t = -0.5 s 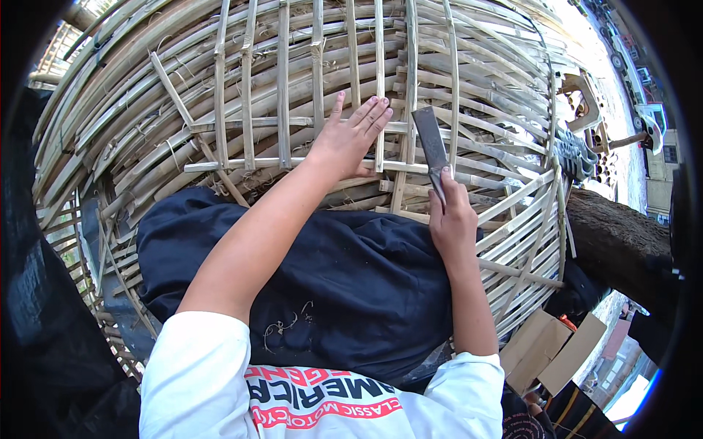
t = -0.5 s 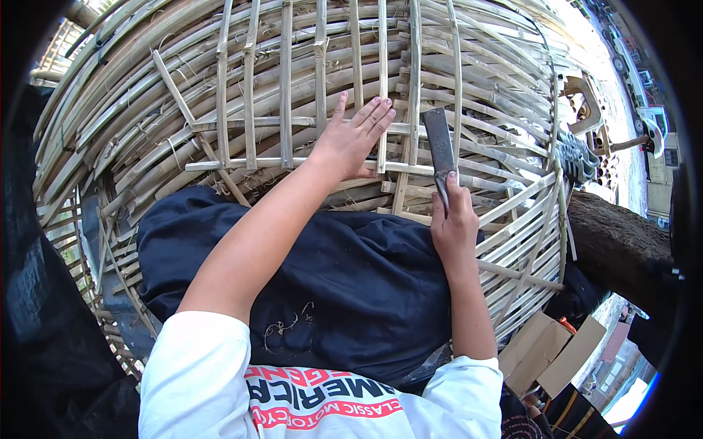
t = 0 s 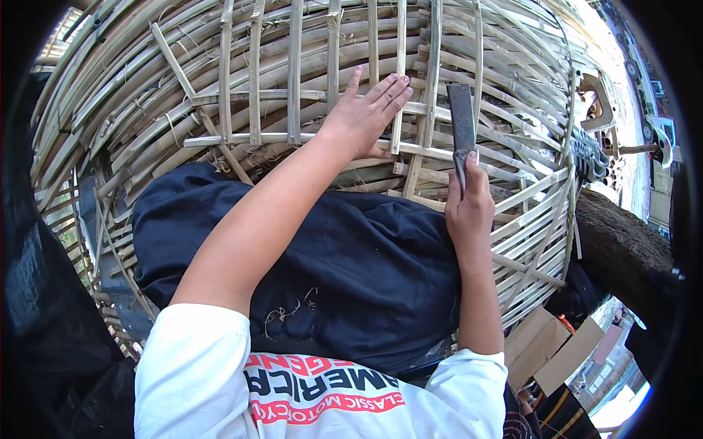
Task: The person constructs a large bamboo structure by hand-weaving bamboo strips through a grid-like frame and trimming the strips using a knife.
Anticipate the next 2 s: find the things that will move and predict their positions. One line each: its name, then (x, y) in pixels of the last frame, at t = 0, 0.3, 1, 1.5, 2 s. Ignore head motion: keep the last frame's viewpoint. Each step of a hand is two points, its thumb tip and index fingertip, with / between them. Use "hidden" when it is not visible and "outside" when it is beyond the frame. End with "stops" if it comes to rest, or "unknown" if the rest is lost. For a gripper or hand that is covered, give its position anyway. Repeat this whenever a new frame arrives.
broad-bladed metal knife: (464, 134) (442, 142) (439, 141) (460, 170) (445, 255)
right hand: (453, 176)/(467, 152) (442, 181)/(450, 158) (440, 182)/(450, 160) (450, 211)/(475, 188) (419, 289)/(445, 275)

